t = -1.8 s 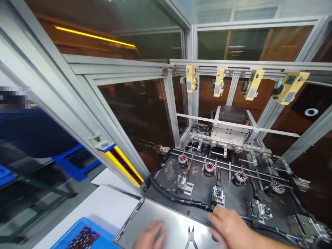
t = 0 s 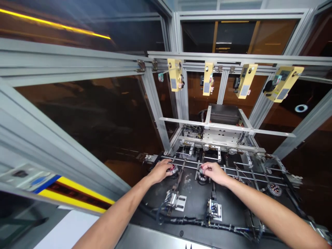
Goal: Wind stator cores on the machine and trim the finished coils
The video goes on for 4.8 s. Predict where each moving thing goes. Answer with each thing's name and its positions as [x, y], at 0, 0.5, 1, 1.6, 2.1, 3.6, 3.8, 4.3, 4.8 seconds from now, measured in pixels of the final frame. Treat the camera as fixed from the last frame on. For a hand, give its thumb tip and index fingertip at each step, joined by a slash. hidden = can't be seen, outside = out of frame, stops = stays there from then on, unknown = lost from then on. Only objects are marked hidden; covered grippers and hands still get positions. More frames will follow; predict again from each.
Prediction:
red-wire wound stator: [171, 169] [174, 212] [175, 244] outside outside hidden hidden hidden hidden
red-wire wound stator: [203, 169] outside outside outside outside hidden hidden hidden hidden
copper-wire wound stator: [237, 181] [237, 181] [237, 181] [237, 181] [237, 181] [239, 180] [255, 189] [283, 237] [258, 234]
left hand: [173, 173]/[174, 168] [174, 220]/[166, 222] unknown
right hand: [199, 171]/[200, 173] outside outside outside outside [269, 191]/[267, 184] [269, 191]/[266, 183] [269, 189]/[267, 183] [270, 188]/[269, 184]

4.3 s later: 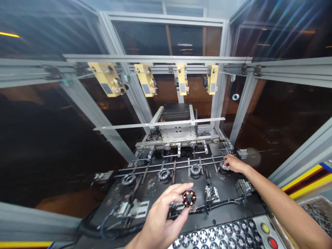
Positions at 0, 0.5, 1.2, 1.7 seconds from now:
copper-wire wound stator: [189, 198] [175, 204] outside outside
copper-wire wound stator: [226, 163] [225, 164] outside outside
left hand: [184, 203]/[183, 204] [171, 209]/[168, 208] outside outside
right hand: [223, 167]/[222, 162] [224, 165]/[224, 162] outside outside

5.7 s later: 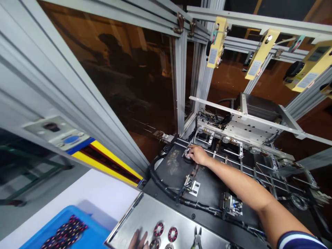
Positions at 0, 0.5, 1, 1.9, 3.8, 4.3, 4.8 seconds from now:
bare stator core: hidden hidden outside outside [221, 167] [222, 167] [225, 171]
right hand: [186, 156]/[186, 152] [195, 160]/[188, 154] outside outside [217, 169]/[215, 164] [218, 169]/[217, 164] [230, 177]/[221, 171]

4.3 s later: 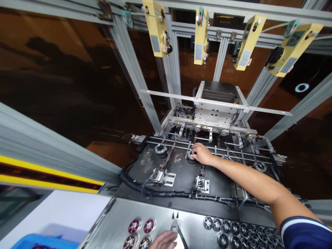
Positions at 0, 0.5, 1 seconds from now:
bare stator core: [192, 154] [193, 156] [206, 169]
right hand: [190, 156]/[190, 152] [200, 160]/[192, 158] outside/[249, 243]

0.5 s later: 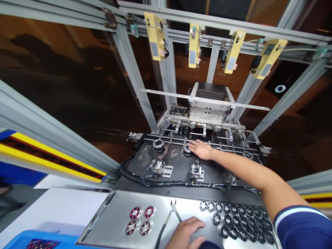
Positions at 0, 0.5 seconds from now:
bare stator core: [188, 148] [198, 152]
right hand: [195, 152]/[188, 151] [240, 215]/[231, 200]

